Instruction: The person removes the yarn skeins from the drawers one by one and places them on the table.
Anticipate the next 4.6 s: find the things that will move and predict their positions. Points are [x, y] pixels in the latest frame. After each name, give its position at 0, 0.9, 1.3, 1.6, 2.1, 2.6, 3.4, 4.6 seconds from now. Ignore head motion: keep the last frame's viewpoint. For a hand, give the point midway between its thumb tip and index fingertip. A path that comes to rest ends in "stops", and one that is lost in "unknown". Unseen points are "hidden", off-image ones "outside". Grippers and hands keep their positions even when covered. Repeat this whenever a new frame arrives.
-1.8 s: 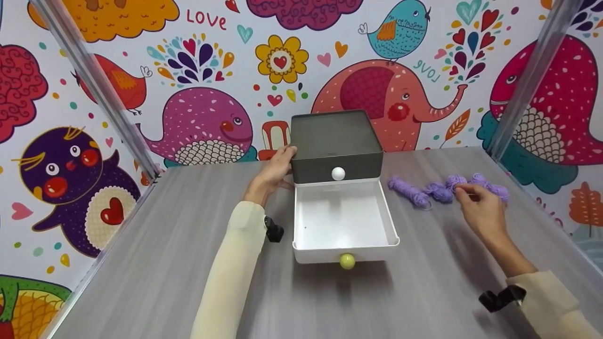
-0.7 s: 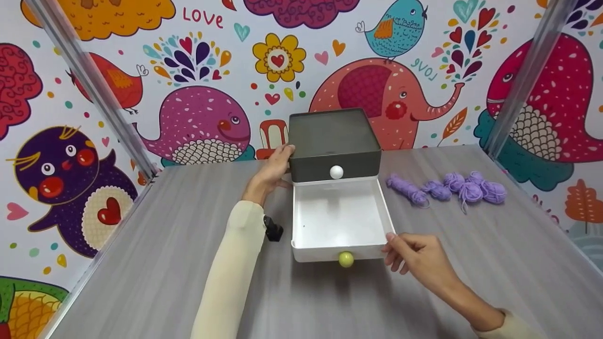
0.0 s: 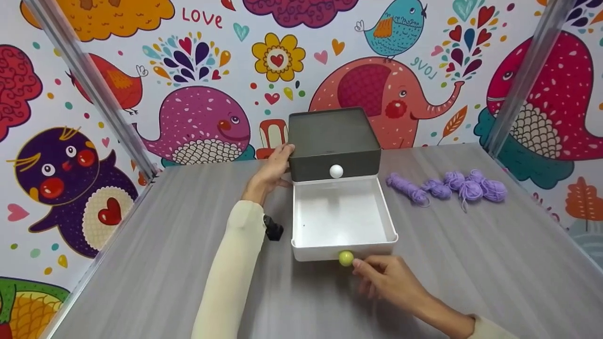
white drawer with green knob: [342, 220] [342, 221] [341, 219] [339, 215] [339, 209] [338, 205] [338, 196] [336, 191]
right hand: [354, 274] [337, 269] [336, 266] [335, 257] [335, 245] [333, 234] [333, 217] [329, 205]

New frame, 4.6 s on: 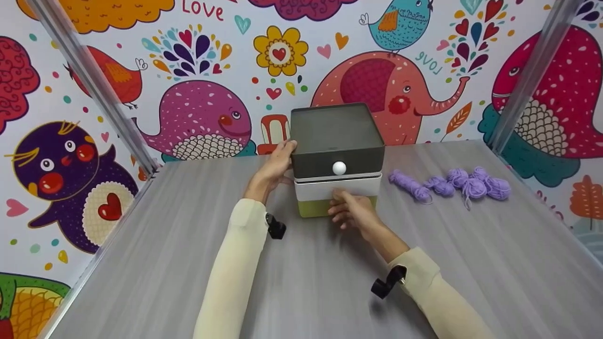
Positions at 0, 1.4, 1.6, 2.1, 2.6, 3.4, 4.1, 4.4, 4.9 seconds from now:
green drawer with dark knob: [329, 208] [329, 208] [329, 208] [329, 208] [336, 206] [338, 209] [339, 217] [340, 221] [344, 230]
right hand: [332, 202] [340, 216] [340, 217] [340, 215] [336, 217] [335, 222] [339, 240] [341, 249] [347, 268]

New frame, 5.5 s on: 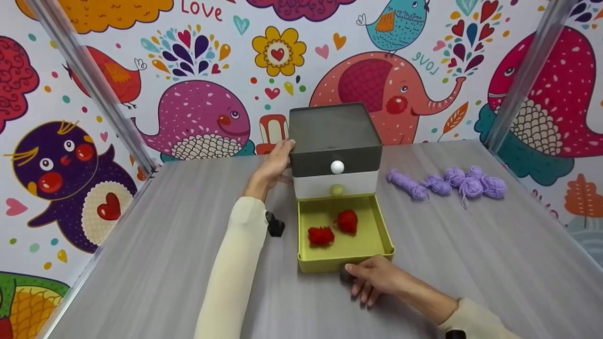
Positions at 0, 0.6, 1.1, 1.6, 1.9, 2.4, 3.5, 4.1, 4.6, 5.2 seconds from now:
oblong red yarn skein: [320, 236] [320, 236] [320, 236] [320, 236] [320, 236] [320, 236] [335, 216] [361, 199] [394, 188] [412, 193]
right hand: [346, 281] [352, 279] [333, 250] [324, 233] [316, 231] [315, 237] [331, 223] [357, 207] [390, 194] [407, 201]

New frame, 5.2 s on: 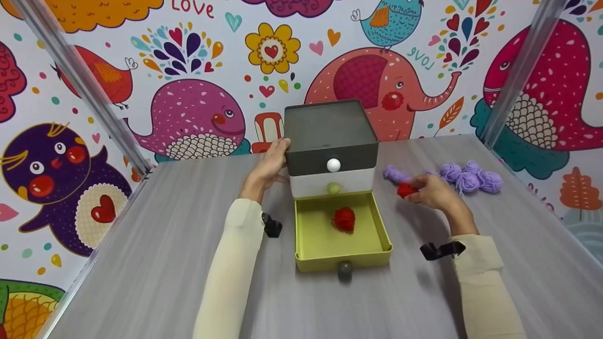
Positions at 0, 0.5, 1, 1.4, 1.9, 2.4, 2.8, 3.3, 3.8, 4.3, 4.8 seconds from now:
oblong red yarn skein: [409, 190] [411, 202] stops
right hand: [404, 198] [407, 207] [406, 203] [401, 193] [384, 190] [368, 188] [355, 197] [346, 209] [339, 220] [341, 232] [343, 231]

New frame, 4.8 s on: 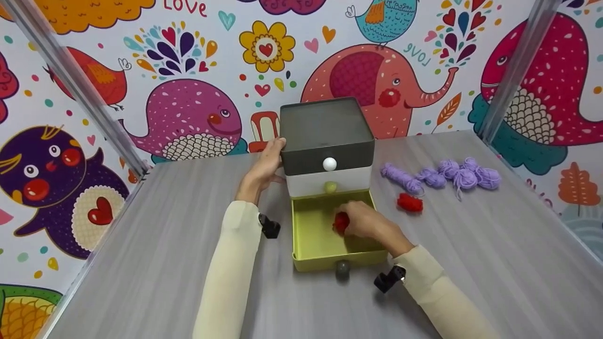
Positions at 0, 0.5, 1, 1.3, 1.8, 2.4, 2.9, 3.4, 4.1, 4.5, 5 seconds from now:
round red yarn skein: [343, 222] [348, 214] [369, 199] [384, 192] [405, 184] [430, 189] [436, 194] [439, 197] stops
right hand: [341, 230] [348, 221] [366, 207] [380, 200] [400, 191] [424, 194] [431, 198] [436, 201] [433, 184] [417, 177] [380, 183]

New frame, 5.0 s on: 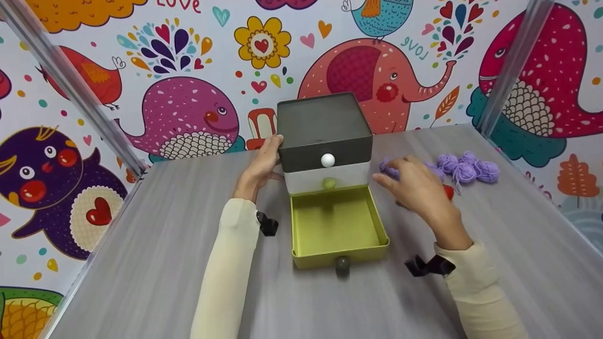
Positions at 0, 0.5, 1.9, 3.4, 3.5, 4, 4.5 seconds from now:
green drawer with dark knob: [338, 229] [338, 229] [338, 229] [338, 227] [338, 226] [335, 221] [334, 217]
right hand: [378, 179] [349, 202] [347, 261] [339, 267] [339, 265] [336, 257] [335, 244]

